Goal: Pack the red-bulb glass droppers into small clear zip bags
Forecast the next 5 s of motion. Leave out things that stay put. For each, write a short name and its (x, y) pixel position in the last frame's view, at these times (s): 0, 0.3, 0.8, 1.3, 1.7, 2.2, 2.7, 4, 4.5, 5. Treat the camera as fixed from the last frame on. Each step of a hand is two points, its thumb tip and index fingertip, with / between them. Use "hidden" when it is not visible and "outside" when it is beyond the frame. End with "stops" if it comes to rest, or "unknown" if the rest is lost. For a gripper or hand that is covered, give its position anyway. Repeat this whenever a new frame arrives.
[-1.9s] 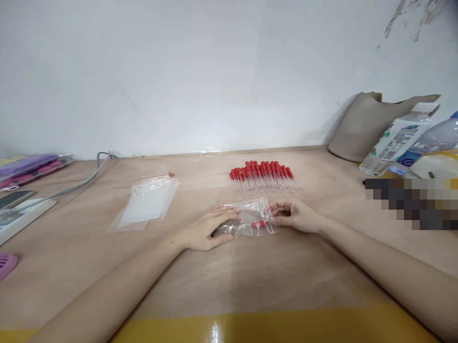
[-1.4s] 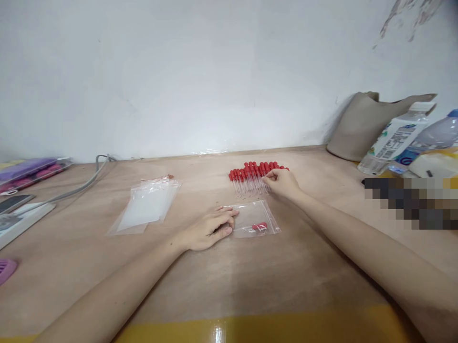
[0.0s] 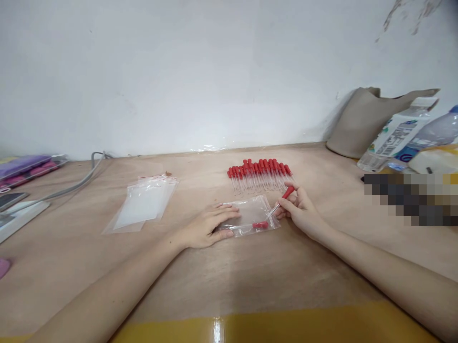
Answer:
red-bulb glass dropper: (280, 202) (271, 207) (254, 218) (249, 218) (247, 222) stops
red-bulb glass dropper: hidden hidden hidden hidden hidden (251, 170) (270, 160) (253, 216) (246, 217) (246, 217)
right hand: (276, 198)/(283, 185) (281, 193)/(281, 192) (269, 216)/(269, 209) (266, 216)/(268, 203) (270, 193)/(268, 184) (249, 160)/(251, 160) (270, 149)/(272, 149) (267, 213)/(267, 213) (266, 203)/(264, 206) (243, 162)/(246, 162)

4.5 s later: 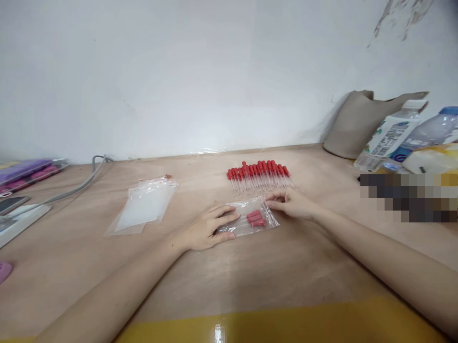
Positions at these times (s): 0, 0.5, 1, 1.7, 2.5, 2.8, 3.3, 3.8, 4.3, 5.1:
red-bulb glass dropper: hidden (247, 172) (280, 168) (281, 197) (264, 208) (247, 213) stops
red-bulb glass dropper: hidden hidden hidden hidden hidden hidden hidden (267, 171) (267, 160) (271, 198)
right hand: (265, 205)/(263, 207) (242, 164)/(246, 164) (283, 154)/(287, 157) (284, 187)/(289, 188) (270, 207)/(269, 205) (263, 207)/(263, 210) (263, 201)/(272, 209) (259, 163)/(262, 160) (264, 150)/(265, 150) (278, 189)/(283, 190)

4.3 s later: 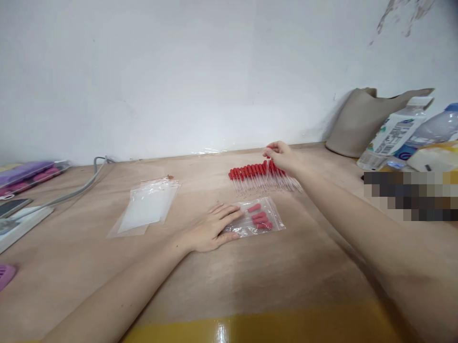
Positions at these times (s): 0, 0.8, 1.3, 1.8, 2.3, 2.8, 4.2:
small clear zip bag: (256, 217) (255, 216) (255, 217) (255, 216) (248, 224) (224, 220) (199, 189)
red-bulb glass dropper: (255, 228) (255, 228) (255, 228) (255, 228) (245, 233) hidden hidden
red-bulb glass dropper: (269, 159) (274, 197) (264, 207) (249, 213) hidden hidden hidden
left hand: (238, 236)/(246, 212) (236, 235)/(246, 213) (236, 235)/(246, 214) (237, 235)/(247, 214) (228, 240)/(242, 216) (252, 238)/(241, 218) (171, 195)/(169, 189)
right hand: (266, 150)/(266, 149) (280, 189)/(286, 189) (269, 207)/(269, 204) (266, 198)/(269, 210) (267, 212)/(269, 201) (266, 213)/(267, 211) (266, 215)/(265, 215)

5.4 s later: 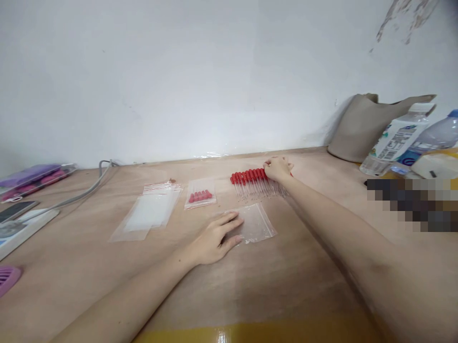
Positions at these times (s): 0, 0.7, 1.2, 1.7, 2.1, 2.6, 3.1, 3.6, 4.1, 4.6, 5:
red-bulb glass dropper: (272, 173) (286, 200) (267, 215) (258, 224) (253, 227) (252, 229) stops
red-bulb glass dropper: hidden hidden hidden hidden hidden hidden hidden (281, 173) (276, 166) (287, 200) (284, 207)
left hand: (240, 237)/(246, 221) (244, 239)/(249, 216) (243, 238)/(247, 213) (243, 239)/(246, 219) (246, 239)/(248, 220) (245, 238)/(242, 225) (244, 236)/(232, 235) (245, 241)/(249, 222) (243, 238)/(250, 222) unknown
right hand: (266, 165)/(264, 167) (294, 182)/(294, 186) (278, 214)/(276, 210) (270, 222)/(269, 222) (266, 209)/(270, 218) (266, 225)/(274, 225) (268, 218)/(273, 219) (272, 165)/(273, 160) (271, 157)/(273, 157) (296, 187)/(300, 190) (294, 195)/(297, 198)

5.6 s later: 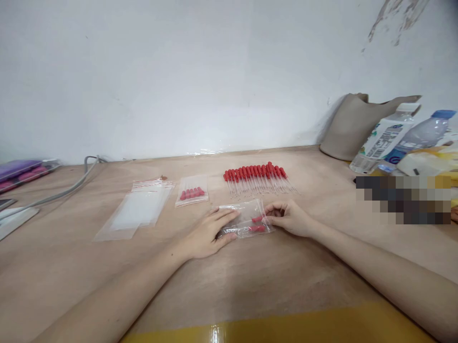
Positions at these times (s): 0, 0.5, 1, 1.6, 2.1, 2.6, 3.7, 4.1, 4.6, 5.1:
red-bulb glass dropper: hidden hidden (278, 171) (287, 172) (264, 204) (245, 219) stops
red-bulb glass dropper: hidden hidden hidden hidden hidden hidden (269, 172) (279, 186) (274, 196) (257, 211)
right hand: (261, 221)/(263, 220) (264, 215)/(261, 212) (270, 164)/(274, 161) (285, 159)/(291, 158) (274, 196)/(278, 195) (258, 215)/(261, 216) (263, 172)/(265, 176) (275, 181)/(286, 168) (279, 186)/(281, 186) (266, 211)/(260, 211)

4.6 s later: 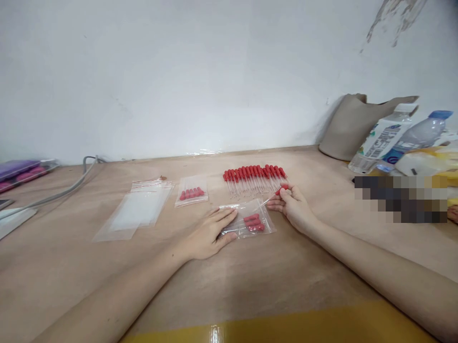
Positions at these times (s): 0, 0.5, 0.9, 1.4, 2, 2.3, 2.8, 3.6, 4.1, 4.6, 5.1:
red-bulb glass dropper: (273, 196) (257, 211) (249, 215) (244, 214) (241, 216) (241, 216) (241, 216) (241, 216) (241, 216) hidden hidden
red-bulb glass dropper: hidden hidden hidden hidden (277, 179) (273, 177) (274, 182) (276, 193) (263, 205) (251, 208) (245, 211)
right hand: (278, 186)/(280, 186) (266, 211)/(260, 211) (263, 214)/(261, 211) (256, 208)/(258, 211) (272, 184)/(273, 184) (269, 177)/(271, 179) unknown

